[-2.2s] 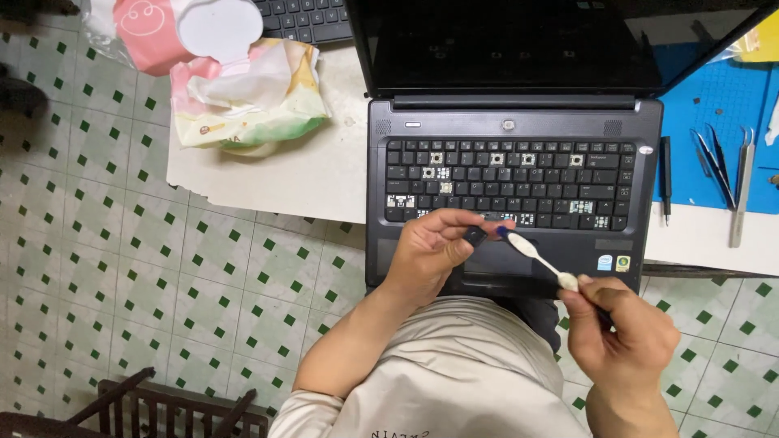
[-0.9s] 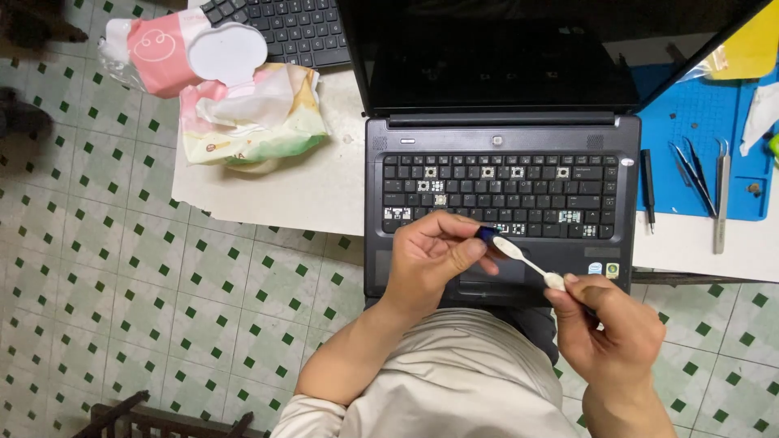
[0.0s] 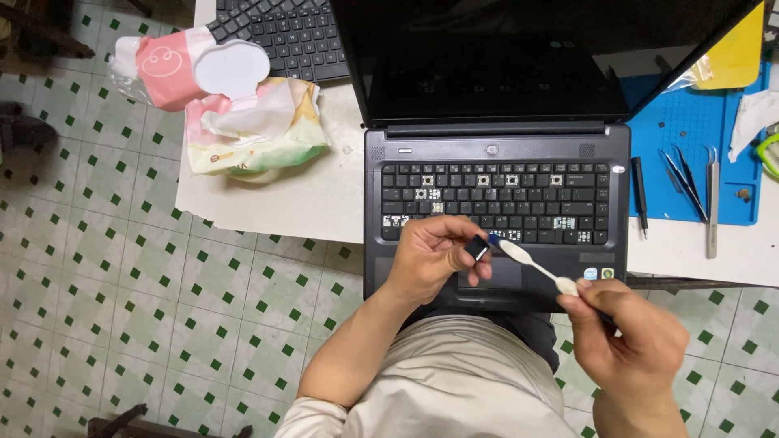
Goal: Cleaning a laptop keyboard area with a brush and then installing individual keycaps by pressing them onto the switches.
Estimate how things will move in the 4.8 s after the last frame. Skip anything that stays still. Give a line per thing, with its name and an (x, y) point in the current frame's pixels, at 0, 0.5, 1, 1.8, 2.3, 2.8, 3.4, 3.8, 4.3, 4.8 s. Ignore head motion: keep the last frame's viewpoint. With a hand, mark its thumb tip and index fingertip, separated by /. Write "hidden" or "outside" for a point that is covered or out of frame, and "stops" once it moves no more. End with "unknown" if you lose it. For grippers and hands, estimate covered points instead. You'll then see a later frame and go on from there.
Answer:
blue and white toothbrush: (568, 288) (564, 293) (579, 300) (526, 224) (482, 207) (481, 207) (486, 215) (500, 213) (490, 212) (476, 216)
small black keycap: (476, 247) (471, 247) (471, 249) (382, 208) (371, 192) (372, 194) (367, 194) stops
left hand: (474, 256)/(483, 239) (470, 256)/(480, 238) (465, 256)/(481, 244) (379, 214)/(386, 203) (370, 196)/(372, 190) (374, 199)/(373, 192) (368, 198)/(366, 190) (371, 202)/(367, 194) stops
right hand: (568, 296)/(588, 305) (565, 303)/(584, 311) (576, 306)/(600, 310) (530, 236)/(536, 224) (492, 207)/(499, 215) (495, 208)/(496, 222) (496, 216)/(497, 222) (517, 211)/(511, 224) (499, 214)/(505, 222) (485, 220)/(488, 221)

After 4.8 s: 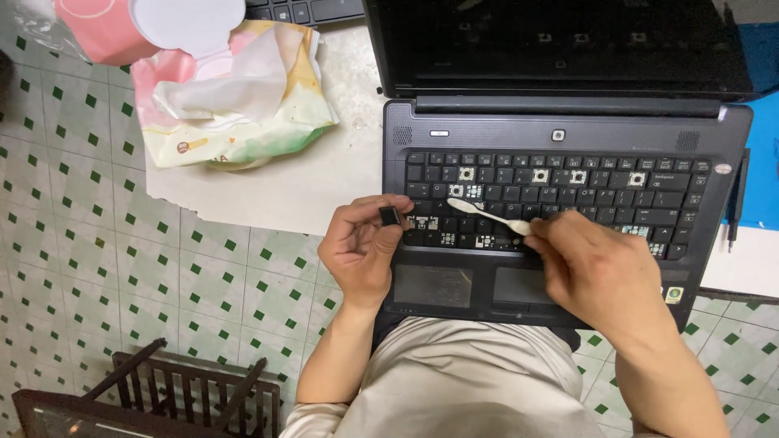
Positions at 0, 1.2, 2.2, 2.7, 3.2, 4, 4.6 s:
blue and white toothbrush: (525, 229) (538, 215) (750, 221) (743, 218) stops
small black keycap: (389, 215) (392, 200) (435, 224) (448, 229) (460, 234) (458, 224) (458, 179)
left hand: (394, 227)/(384, 210) (398, 212)/(391, 188) (444, 230)/(433, 211) (461, 238)/(452, 222) (453, 231)/(458, 224) (453, 230)/(449, 240) (420, 197)/(446, 186)
right hand: (536, 236)/(540, 236) (550, 223)/(554, 221) (742, 233)/(758, 228) (558, 256)/(553, 242) (472, 237)/(472, 248) (464, 232)/(469, 217) (467, 192)/(473, 176)

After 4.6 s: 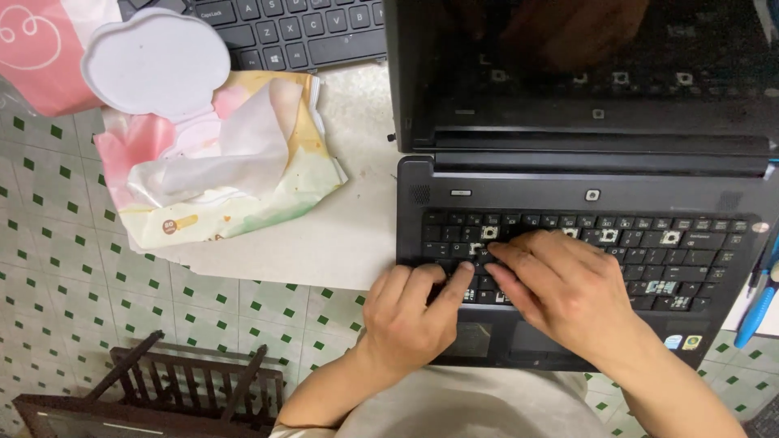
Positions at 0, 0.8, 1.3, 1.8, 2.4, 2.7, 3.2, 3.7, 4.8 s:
left hand: (440, 283)/(468, 266) (449, 273)/(474, 254) (451, 272)/(475, 254) (448, 271)/(476, 249) (450, 271)/(478, 253) (445, 271)/(477, 253) (472, 273)/(478, 250) (463, 271)/(478, 250) (492, 292)/(480, 252)
right hand: (489, 268)/(495, 250) (480, 260)/(488, 240) (498, 270)/(486, 252) (499, 272)/(486, 253) (504, 277)/(495, 257) (501, 269)/(488, 251) (502, 274)/(487, 249) (504, 279)/(485, 249) (567, 279)/(554, 262)

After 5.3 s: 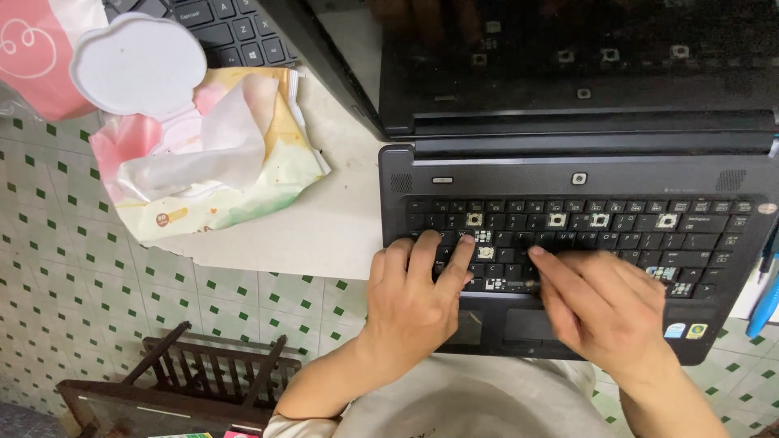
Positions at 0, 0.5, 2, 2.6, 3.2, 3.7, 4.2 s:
small black keycap: (466, 237) (460, 242) (523, 251) (531, 263) (501, 334) (519, 354) (511, 365)
left hand: (464, 270)/(466, 241) (419, 264)/(433, 248) (426, 266)/(454, 247) (451, 266)/(456, 250) (499, 361)/(498, 326) (515, 361)/(522, 344) (510, 372)/(516, 353)
right hand: (549, 272)/(536, 253) (468, 246)/(470, 228) (524, 262)/(527, 261) (540, 273)/(534, 268) (506, 356)/(507, 355) (529, 338)/(584, 355) (523, 361)/(538, 363)

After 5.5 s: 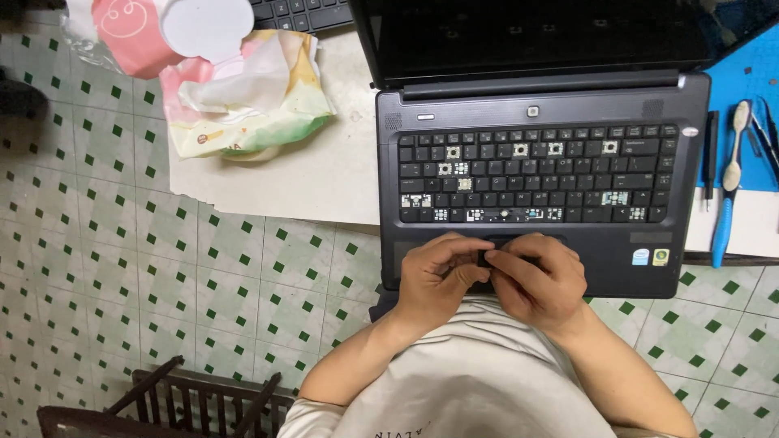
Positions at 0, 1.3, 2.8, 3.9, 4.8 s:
small black keycap: (484, 258) (456, 211) (443, 153) stops
left hand: (487, 263)/(490, 244) (449, 217)/(451, 218) (422, 172)/(440, 154) (426, 175)/(438, 157) (419, 173)/(442, 155)
right hand: (502, 252)/(492, 261) (461, 221)/(465, 206) (447, 166)/(455, 150) (462, 173)/(450, 157) (465, 182)/(453, 168)

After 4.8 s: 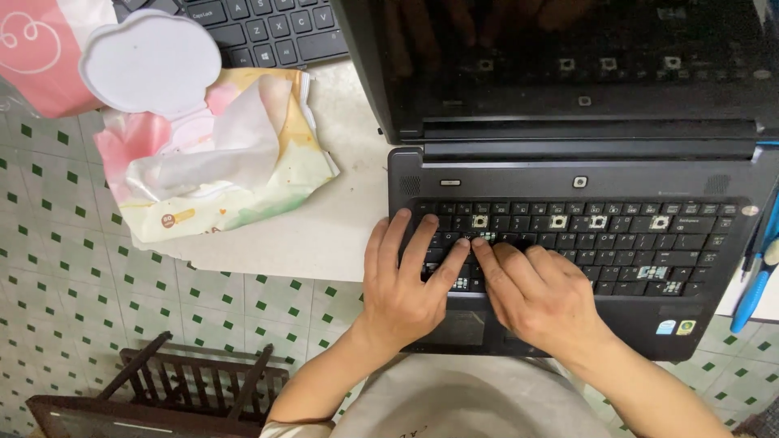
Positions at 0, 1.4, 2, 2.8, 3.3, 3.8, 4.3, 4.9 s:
left hand: (443, 269)/(469, 241) (444, 264)/(468, 242) (437, 270)/(460, 247) (436, 269)/(465, 246) (437, 267)/(453, 246) (435, 268)/(453, 247) (446, 275)/(473, 250) (449, 275)/(472, 247)
right hand: (493, 268)/(478, 246) (502, 264)/(487, 246) (480, 242)/(479, 242) (476, 243)/(478, 239) (478, 238)/(478, 238) (488, 238)/(489, 243) (480, 237)/(484, 240) (482, 240)/(478, 235)

